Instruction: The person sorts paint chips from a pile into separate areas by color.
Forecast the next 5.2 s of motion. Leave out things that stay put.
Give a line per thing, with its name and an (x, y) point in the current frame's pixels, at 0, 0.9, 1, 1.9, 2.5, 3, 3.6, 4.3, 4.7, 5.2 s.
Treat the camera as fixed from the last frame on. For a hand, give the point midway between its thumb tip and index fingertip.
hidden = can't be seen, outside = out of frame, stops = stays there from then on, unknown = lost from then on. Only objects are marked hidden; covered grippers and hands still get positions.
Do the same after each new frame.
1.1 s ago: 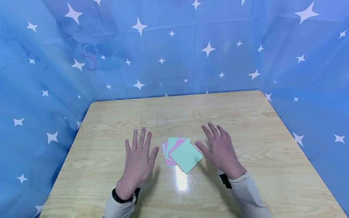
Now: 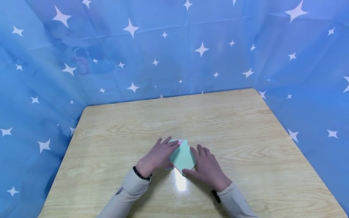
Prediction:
mint green square paint chip: (183, 157) (184, 159) (184, 159) (178, 156) (156, 153) (141, 157) (139, 163) stops
left hand: (181, 156) (185, 159) (185, 159) (183, 159) (163, 156) (148, 161) (146, 167) (146, 165) (155, 157) (176, 155)
right hand: (191, 160) (193, 162) (192, 163) (182, 160) (162, 157) (148, 161) (147, 167) (146, 166) (161, 155) (181, 154)

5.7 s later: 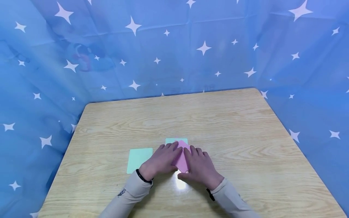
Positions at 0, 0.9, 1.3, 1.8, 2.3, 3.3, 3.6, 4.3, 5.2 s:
pink square paint chip: (183, 158) (184, 155) (190, 145) (203, 137) (216, 139) (219, 150) (218, 150) (214, 151) (214, 151)
left hand: (184, 159) (186, 154) (193, 153) (205, 145) (219, 147) (221, 155) (218, 151) (188, 143) (182, 157)
right hand: (186, 163) (190, 156) (197, 152) (212, 145) (225, 148) (227, 157) (221, 151) (201, 142) (188, 159)

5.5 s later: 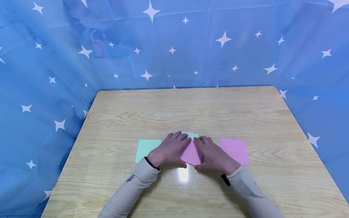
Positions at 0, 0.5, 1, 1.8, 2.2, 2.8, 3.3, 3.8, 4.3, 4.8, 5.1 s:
pink square paint chip: (191, 152) (193, 148) (193, 144) (233, 143) (254, 145) (252, 151) (248, 152) (240, 152) stops
left hand: (193, 154) (193, 151) (194, 147) (221, 143) (238, 144) (239, 153) (238, 155) (221, 152) (196, 152) stops
right hand: (199, 153) (200, 152) (197, 145) (224, 142) (242, 144) (246, 151) (244, 154) (225, 146) (200, 151) (195, 154) (196, 153)

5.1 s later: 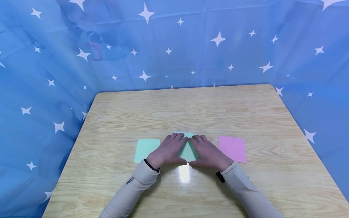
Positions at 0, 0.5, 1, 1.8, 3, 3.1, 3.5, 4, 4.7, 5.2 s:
mint green square paint chip: (188, 151) (186, 146) (170, 144) (145, 146) (144, 148) (146, 148) (153, 146) stops
mint green square paint chip: (187, 135) (187, 135) (187, 135) (187, 135) (187, 135) (187, 135) (187, 135) (187, 135) (189, 144) (188, 145)
left hand: (192, 151) (190, 148) (173, 146) (150, 150) (151, 154) (152, 153) (161, 144) (181, 140) (189, 148) (189, 147)
right hand: (193, 152) (192, 150) (175, 148) (151, 151) (151, 153) (152, 153) (165, 144) (188, 138) (190, 148) (190, 148)

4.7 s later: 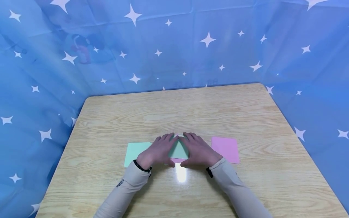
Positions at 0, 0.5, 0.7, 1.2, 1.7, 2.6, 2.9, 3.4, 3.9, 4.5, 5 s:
mint green square paint chip: (178, 148) (178, 149) (178, 148) (178, 144) (156, 141) (131, 152) (131, 155) (131, 155) (134, 157) stops
pink square paint chip: (178, 160) (178, 160) (178, 160) (178, 160) (178, 160) (178, 160) (178, 160) (178, 160) (178, 160) (178, 160) (175, 152)
left hand: (181, 151) (181, 150) (182, 149) (179, 146) (162, 144) (141, 157) (142, 159) (142, 159) (151, 152) (169, 146) (179, 153)
right hand: (183, 151) (183, 151) (183, 151) (181, 149) (160, 145) (140, 157) (142, 160) (142, 161) (153, 153) (179, 146) (180, 151)

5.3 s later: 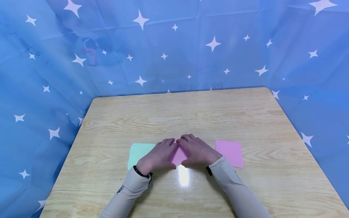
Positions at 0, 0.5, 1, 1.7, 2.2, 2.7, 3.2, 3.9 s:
pink square paint chip: (179, 154) (179, 157) (180, 156) (180, 154) (178, 152) (175, 152) (175, 150) (207, 146)
left hand: (182, 155) (182, 155) (182, 154) (181, 151) (180, 150) (177, 151) (178, 149) (208, 147)
right hand: (183, 153) (182, 155) (183, 153) (179, 149) (177, 148) (177, 151) (181, 151) (213, 147)

